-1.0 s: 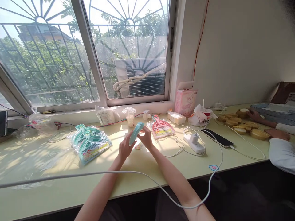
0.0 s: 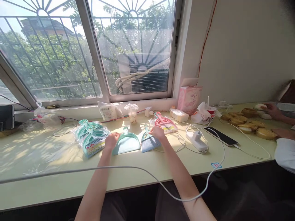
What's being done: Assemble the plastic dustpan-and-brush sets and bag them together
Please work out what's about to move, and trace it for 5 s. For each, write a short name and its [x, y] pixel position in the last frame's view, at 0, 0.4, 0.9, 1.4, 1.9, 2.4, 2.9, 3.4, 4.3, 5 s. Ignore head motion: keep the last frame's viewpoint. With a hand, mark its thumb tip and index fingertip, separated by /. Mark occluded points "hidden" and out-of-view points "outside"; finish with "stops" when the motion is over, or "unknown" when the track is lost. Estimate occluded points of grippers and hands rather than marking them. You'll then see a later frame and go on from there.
green plastic dustpan: [126, 142] [128, 143] [123, 133] [135, 138] [135, 139] [126, 131] [122, 130] [123, 130] [123, 130] [129, 133]
green hand brush: [148, 135] [148, 141] [139, 138] [135, 136] [135, 138] [127, 131] [123, 130] [124, 130] [124, 131] [130, 132]
yellow printed label card: hidden hidden hidden hidden hidden hidden [140, 138] [141, 137] hidden [134, 135]
left hand: [119, 135]/[119, 136] [121, 136]/[120, 138] [117, 127]/[117, 126] [132, 132]/[133, 129] [133, 133]/[133, 132] [121, 128]/[121, 128] [118, 130]/[118, 129] [118, 131]/[118, 130] [119, 131]/[117, 129] [126, 133]/[125, 128]

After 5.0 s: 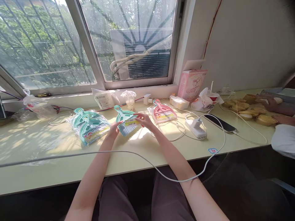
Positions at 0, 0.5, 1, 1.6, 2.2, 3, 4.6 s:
yellow printed label card: [131, 123] [133, 117] [137, 116] [137, 117] [132, 122] [132, 120] [133, 122]
right hand: [135, 118]/[133, 116] [137, 115]/[138, 115] [141, 116]/[140, 116] [137, 116]/[139, 118] [134, 124]/[136, 124] [137, 120]/[138, 122] [135, 122]/[135, 119]

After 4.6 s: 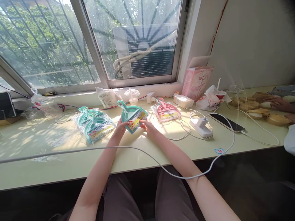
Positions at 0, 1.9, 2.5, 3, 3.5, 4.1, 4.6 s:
clear plastic bag: [46, 156] [46, 156] [46, 156] [46, 156] [46, 156] [46, 156] [51, 151]
right hand: [138, 121]/[138, 118] [138, 121]/[140, 115] [138, 121]/[140, 116] [139, 120]/[140, 116] [141, 119]/[140, 118] [138, 121]/[142, 118] [141, 120]/[144, 116]

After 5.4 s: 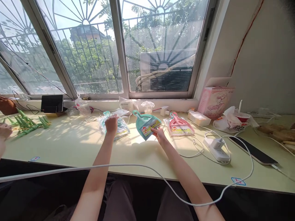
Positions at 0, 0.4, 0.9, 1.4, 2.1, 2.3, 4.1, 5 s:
green plastic dustpan: [147, 125] [142, 131] [147, 128] [147, 123] [148, 122] [148, 122] [150, 123] [145, 127]
green hand brush: [147, 123] [142, 130] [147, 127] [147, 121] [148, 121] [148, 121] [150, 123] [146, 126]
yellow printed label card: [151, 128] [147, 133] [150, 130] [150, 127] [151, 128] [151, 127] [153, 130] [146, 131]
clear plastic bag: [116, 118] [124, 120] [138, 118] [146, 119] [148, 123] [149, 123] [150, 126] [146, 128]
left hand: [116, 118]/[115, 117] [125, 122]/[125, 123] [139, 123]/[141, 124] [135, 119]/[141, 118] [146, 125]/[145, 121] [146, 126]/[145, 122] [150, 132]/[149, 128] unknown
right hand: [150, 129]/[153, 126] [147, 133]/[149, 129] [149, 130]/[153, 127] [149, 127]/[153, 125] [150, 128]/[152, 126] [155, 124]/[154, 125] [155, 128]/[155, 128] [157, 125]/[157, 126]

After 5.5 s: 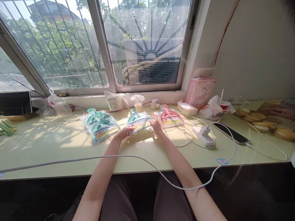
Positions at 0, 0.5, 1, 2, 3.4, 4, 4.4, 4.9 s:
green plastic dustpan: [138, 120] [142, 113] [129, 119] [102, 126] [102, 130] stops
green hand brush: [138, 119] [142, 112] [129, 118] [102, 125] [102, 129] stops
yellow printed label card: [140, 126] [143, 119] [130, 127] [104, 134] [105, 137] stops
clear plastic bag: [139, 122] [142, 115] [129, 121] [103, 128] [103, 132] stops
pink plastic dustpan: [170, 118] [170, 118] [170, 118] [170, 118] hidden [137, 118] [133, 117] [140, 118]
pink hand brush: [170, 117] [170, 117] [170, 117] [170, 117] hidden [137, 117] [133, 117] [140, 117]
yellow printed label card: [172, 122] [172, 122] [172, 122] [172, 122] hidden [139, 123] [136, 121] [143, 124]
clear plastic bag: [171, 119] [171, 119] [171, 119] [171, 119] hidden [138, 121] [134, 120] [141, 120]
left hand: [135, 128]/[135, 128] [139, 125]/[132, 112] [122, 125]/[119, 121] [94, 136]/[93, 133] [139, 125]/[140, 125] [132, 120]/[131, 119] [127, 120]/[126, 119] [134, 120]/[134, 115]

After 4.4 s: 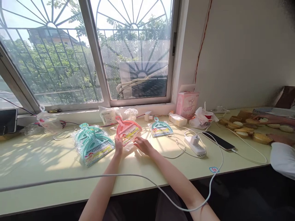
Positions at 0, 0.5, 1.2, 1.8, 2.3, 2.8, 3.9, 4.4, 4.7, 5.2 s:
pink plastic dustpan: [128, 131] [135, 132] [127, 137] [128, 142] [142, 131] [136, 131] [141, 134] [138, 139] [136, 141] [134, 144]
pink hand brush: [128, 131] [135, 131] [127, 137] [128, 141] [142, 131] [136, 130] [143, 132] [156, 127] [154, 139] [154, 148]
yellow printed label card: [131, 135] [138, 138] [134, 144] [138, 146] [146, 136] [139, 138] [137, 156] stops
clear plastic bag: [129, 134] [136, 133] [124, 135] [111, 127] [83, 146] [44, 172] stops
left hand: [122, 135]/[121, 133] [129, 134]/[129, 129] [111, 128]/[114, 126] [118, 128]/[115, 128] unknown
right hand: [134, 144]/[133, 144] [142, 135]/[142, 133] [136, 138]/[137, 135] [138, 140]/[135, 136] [146, 134]/[147, 133] [143, 135]/[144, 133] [140, 134]/[142, 129] [155, 122]/[155, 122] [152, 132]/[154, 135] [157, 139]/[156, 137]

